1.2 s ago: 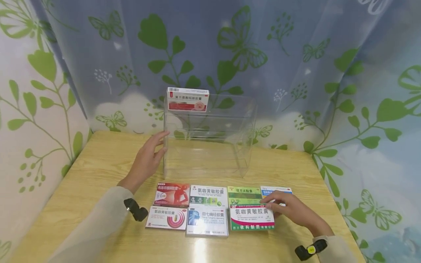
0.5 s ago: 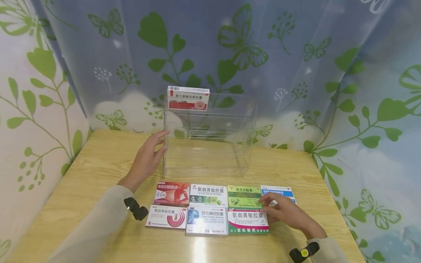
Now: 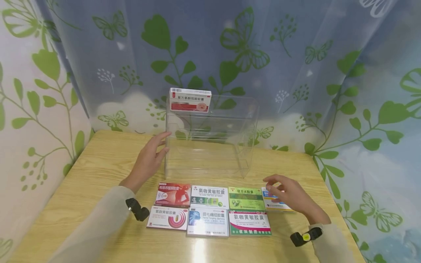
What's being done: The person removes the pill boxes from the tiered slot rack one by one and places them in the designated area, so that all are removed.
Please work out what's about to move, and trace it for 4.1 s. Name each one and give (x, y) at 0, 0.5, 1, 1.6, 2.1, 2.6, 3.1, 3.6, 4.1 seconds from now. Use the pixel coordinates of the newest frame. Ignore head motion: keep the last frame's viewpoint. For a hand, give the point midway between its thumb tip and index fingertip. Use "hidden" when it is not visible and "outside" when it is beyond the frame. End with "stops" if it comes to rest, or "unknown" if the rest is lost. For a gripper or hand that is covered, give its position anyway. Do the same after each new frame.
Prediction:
white pill box with red band: (190, 100) (190, 100) (190, 100) (192, 100) (221, 85) (263, 112) (293, 166) (294, 220) (290, 224)
right hand: (261, 181) (242, 127) (216, 99) (209, 97) (240, 85) (281, 108) (306, 158) (302, 202) (298, 208)

